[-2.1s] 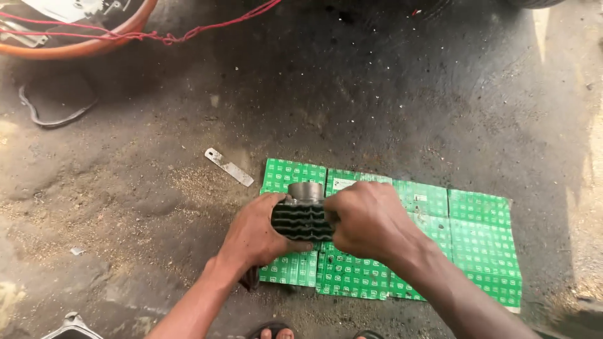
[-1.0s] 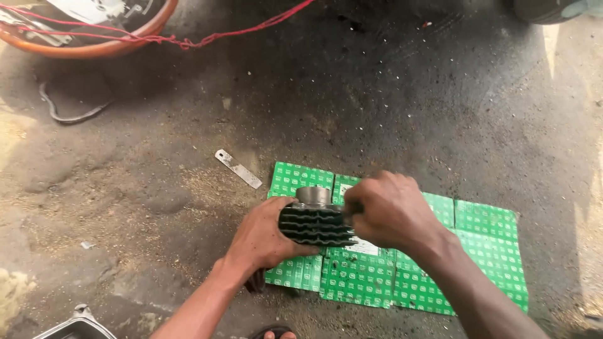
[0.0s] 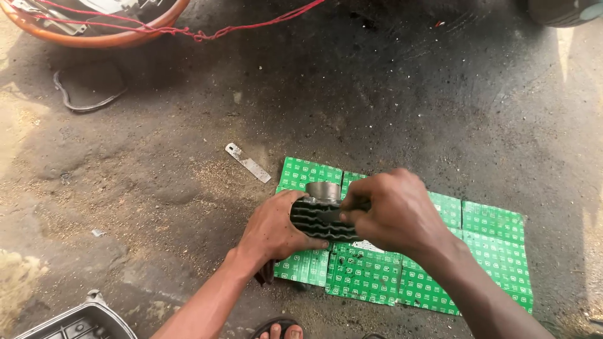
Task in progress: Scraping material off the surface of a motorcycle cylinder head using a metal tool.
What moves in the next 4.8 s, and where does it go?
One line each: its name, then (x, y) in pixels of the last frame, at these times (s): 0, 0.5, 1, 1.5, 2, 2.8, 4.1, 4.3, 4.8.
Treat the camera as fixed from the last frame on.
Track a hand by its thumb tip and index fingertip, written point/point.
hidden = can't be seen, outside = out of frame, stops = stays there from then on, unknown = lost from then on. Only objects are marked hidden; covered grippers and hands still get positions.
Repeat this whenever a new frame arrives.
black finned cylinder head: (320, 217) (308, 213) (322, 216) (322, 217) (320, 215) (324, 218) stops
flat metal scraper blade: (339, 215) (341, 224) (343, 232) (333, 237) (342, 254) (395, 224) (405, 242) (398, 237) (385, 254)
right hand: (352, 213)/(349, 209) (345, 231)/(334, 232) (364, 254)/(353, 243) (350, 265)/(339, 243) (341, 264)/(332, 243) (383, 224)/(378, 220) (389, 239)/(383, 237) (390, 238)/(382, 235) (388, 249)/(376, 245)

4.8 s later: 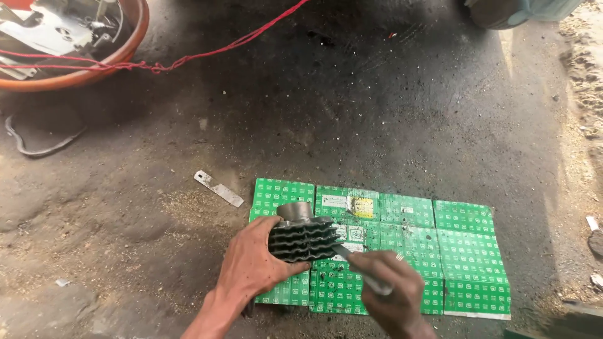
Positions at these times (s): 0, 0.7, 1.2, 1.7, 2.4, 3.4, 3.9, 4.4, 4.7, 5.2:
black finned cylinder head: (301, 237) (299, 239) (297, 239) (294, 239) (300, 238) (292, 244) (293, 244) (296, 244) (297, 249) (298, 249)
flat metal scraper blade: (360, 266) (375, 206) (346, 274) (348, 212) (357, 255) (364, 228) (361, 231) (361, 243) (350, 250) (343, 270)
left hand: (305, 270)/(281, 223) (303, 269)/(283, 224) (302, 270)/(283, 225) (299, 270)/(281, 228) (294, 274)/(277, 224) (303, 273)/(265, 238) (305, 271)/(264, 244) (305, 285)/(258, 240) (282, 252)/(255, 199) (290, 217)/(280, 221)
right hand: (363, 260)/(351, 258) (372, 213)/(368, 211) (342, 262)/(331, 259) (358, 213)/(347, 211) (358, 255)/(350, 251) (365, 228)/(356, 230) (356, 233)/(352, 233) (354, 244)/(352, 243) (347, 248)/(343, 244) (335, 271)/(327, 265)

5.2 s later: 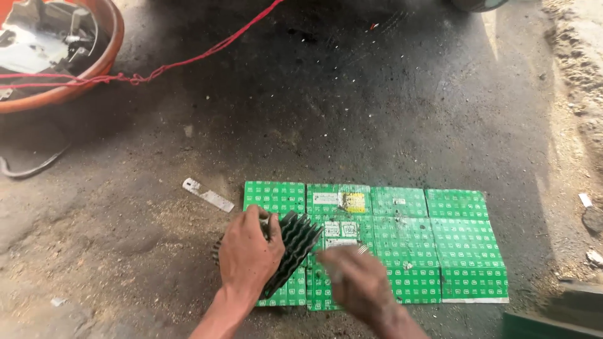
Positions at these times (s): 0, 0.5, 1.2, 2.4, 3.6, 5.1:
flat metal scraper blade: (332, 266) (342, 244) (347, 239) (320, 263) (316, 276) (321, 277)
right hand: (324, 268)/(316, 263) (332, 247)/(331, 238) (330, 245)/(327, 248) (308, 271)/(305, 269) (311, 270)/(316, 272) (315, 267)/(314, 260)

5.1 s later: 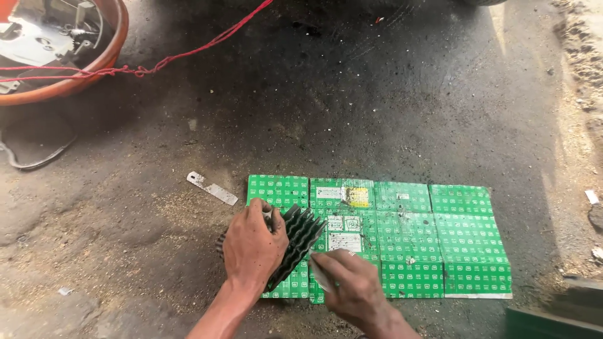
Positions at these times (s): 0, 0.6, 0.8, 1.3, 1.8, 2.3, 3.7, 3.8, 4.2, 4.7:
flat metal scraper blade: (321, 273) (349, 231) (344, 219) (344, 224) (348, 221) (355, 216) (373, 222) (368, 214) (357, 239) (346, 267)
right hand: (316, 263)/(315, 256) (340, 238)/(337, 239) (335, 228)/(336, 232) (338, 233)/(333, 230) (333, 229)/(333, 229) (341, 224)/(336, 224) (354, 216)/(352, 213) (354, 212)/(351, 206) (336, 282)/(327, 275) (344, 254)/(342, 253)

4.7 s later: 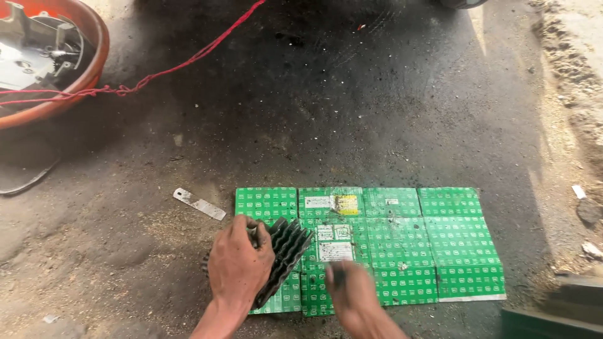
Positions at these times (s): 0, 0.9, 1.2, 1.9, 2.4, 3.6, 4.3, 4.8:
black finned cylinder head: (281, 254) (278, 255) (278, 257) (272, 259) (271, 260) (269, 263) (270, 268) (262, 269)
flat metal scraper blade: (337, 275) (346, 222) (347, 222) (295, 260) (290, 238) (289, 223) (336, 194) (296, 256)
left hand: (264, 227)/(255, 232) (260, 227)/(252, 232) (261, 228)/(251, 233) (250, 225)/(249, 232) (244, 223)/(243, 227) (235, 224)/(237, 220) (233, 230)/(232, 229) (233, 238)/(234, 241)
right hand: (335, 262)/(333, 261) (343, 228)/(341, 225) (342, 228)/(341, 227) (288, 263)/(289, 262) (290, 240)/(298, 245) (293, 226)/(304, 230) (326, 198)/(332, 211) (296, 257)/(275, 253)

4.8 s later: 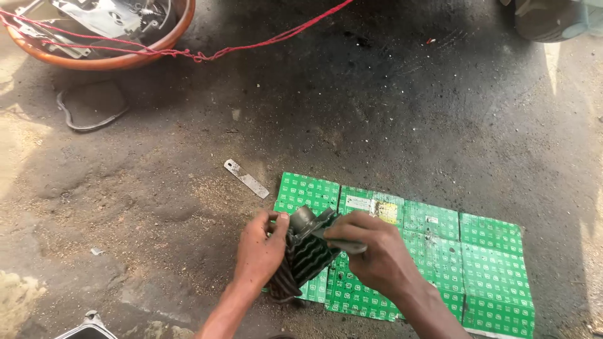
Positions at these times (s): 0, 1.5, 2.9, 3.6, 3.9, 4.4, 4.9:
flat metal scraper blade: (343, 244) (354, 223) (368, 215) (347, 229) (368, 224) (389, 205) (384, 212)
right hand: (342, 245)/(324, 236) (356, 222)/(339, 219) (360, 221)/(355, 218) (356, 231)/(339, 229) (360, 226)/(350, 230) (386, 210)/(382, 208) (384, 218)/(381, 214)

